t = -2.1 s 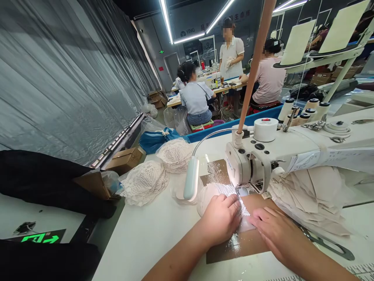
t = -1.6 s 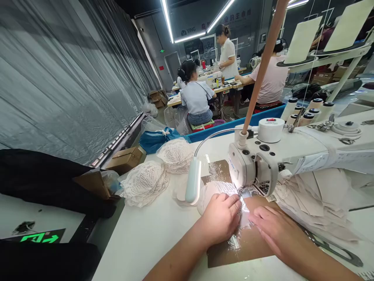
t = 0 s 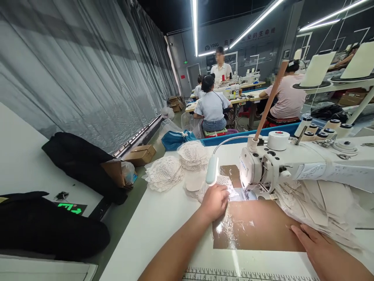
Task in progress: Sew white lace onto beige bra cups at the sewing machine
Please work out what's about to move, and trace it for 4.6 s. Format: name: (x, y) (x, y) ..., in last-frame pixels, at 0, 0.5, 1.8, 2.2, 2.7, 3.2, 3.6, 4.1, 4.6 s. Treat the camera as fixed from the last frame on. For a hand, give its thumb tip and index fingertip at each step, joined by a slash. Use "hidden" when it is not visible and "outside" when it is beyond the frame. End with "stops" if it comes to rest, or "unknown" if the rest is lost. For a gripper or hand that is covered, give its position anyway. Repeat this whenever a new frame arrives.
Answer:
beige bra cup with white lace: (219, 187) (244, 234) (241, 245) (239, 244) (241, 248) (247, 250) (253, 254) (261, 239) (276, 247)
beige bra cup with white lace: (194, 182) (194, 182) (194, 182) (194, 182) (194, 182) (194, 182) (194, 182) (209, 200) (223, 220)
black thread snips: hidden hidden (255, 217) (250, 217) (249, 218) (255, 219) (253, 222) (268, 215) (268, 221)
left hand: (229, 199)/(233, 201) (239, 226)/(236, 200) (246, 223)/(248, 223) (247, 226)/(237, 231) (250, 233)/(233, 232) (231, 236)/(238, 221) (236, 226)/(241, 207) (207, 195)/(205, 186) (228, 202)/(221, 207)

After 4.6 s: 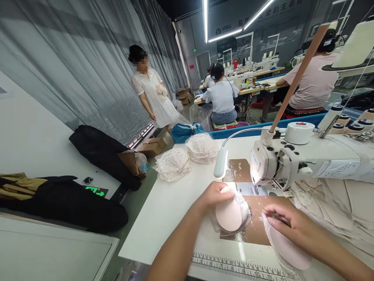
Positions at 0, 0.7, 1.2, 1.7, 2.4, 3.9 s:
beige bra cup with white lace: (230, 213) (236, 236) (237, 239) (238, 242) (237, 231) (241, 239)
black thread snips: (279, 219) (263, 206) (263, 214) (259, 211) stops
left hand: (235, 196)/(228, 200) (255, 219)/(249, 213) (253, 217)/(251, 220) (255, 220)/(253, 222) (241, 210)/(241, 199) (251, 215)/(248, 218)
right hand: (267, 220)/(263, 216) (253, 207)/(250, 213) (255, 214)/(247, 210) (251, 212)/(246, 205) (250, 214)/(248, 215) (252, 212)/(247, 215)

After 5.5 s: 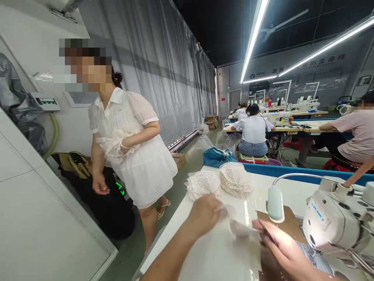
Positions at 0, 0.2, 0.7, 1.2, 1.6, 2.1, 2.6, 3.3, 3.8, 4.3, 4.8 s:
beige bra cup with white lace: (248, 234) (231, 172) (236, 173) stops
beige bra cup with white lace: (225, 216) (207, 184) (206, 181) stops
black thread snips: (268, 233) hidden hidden hidden outside stops
beige bra cup with white lace: hidden hidden hidden hidden hidden hidden outside outside (205, 231) (209, 241) (209, 241)
left hand: (217, 210)/(219, 216) (202, 169)/(208, 163) (228, 199)/(226, 185) outside outside outside outside outside (237, 259)/(230, 241) outside outside
right hand: (262, 234)/(252, 225) (241, 183)/(234, 174) (276, 255)/(258, 237) unknown

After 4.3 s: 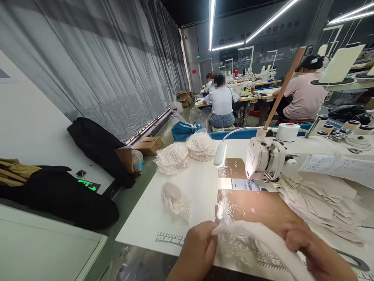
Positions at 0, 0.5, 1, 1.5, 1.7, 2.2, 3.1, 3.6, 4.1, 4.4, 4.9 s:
beige bra cup with white lace: (254, 248) (253, 259) (248, 240) (239, 224) (239, 226) (234, 250) (250, 249) (241, 205) (235, 179) (236, 189) (241, 196)
left hand: (226, 241)/(229, 249) (251, 274)/(251, 235) (239, 236)/(245, 228) (249, 248)/(246, 248) (222, 257)/(219, 262) (233, 252)/(236, 249) (254, 243)/(248, 243) unknown

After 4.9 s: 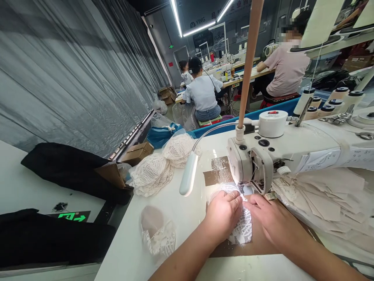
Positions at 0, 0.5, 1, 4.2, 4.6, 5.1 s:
beige bra cup with white lace: (233, 209) (228, 199) (224, 194) (172, 223) stops
beige bra cup with white lace: (158, 230) (158, 230) (158, 230) (235, 276) outside outside
left hand: (243, 205)/(245, 205) (237, 209)/(244, 207) (245, 219)/(251, 223) outside/(240, 275) outside/(236, 276) outside

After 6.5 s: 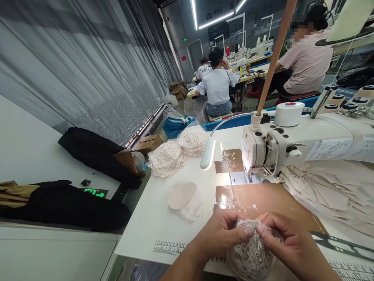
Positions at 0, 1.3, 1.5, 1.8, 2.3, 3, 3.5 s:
beige bra cup with white lace: (251, 250) (233, 188) (239, 186) (236, 181) (234, 179) (242, 208) (244, 213)
left hand: (253, 233)/(249, 232) (259, 202)/(256, 206) (251, 193)/(255, 197) (250, 189)/(254, 186) (246, 184)/(250, 178) (240, 193)/(247, 184) (246, 192)/(230, 186)
right hand: (257, 226)/(264, 242) (266, 199)/(253, 199) (271, 201)/(252, 195) (273, 198)/(251, 187) (273, 200)/(251, 189) (269, 200)/(251, 198) (267, 202)/(259, 207)

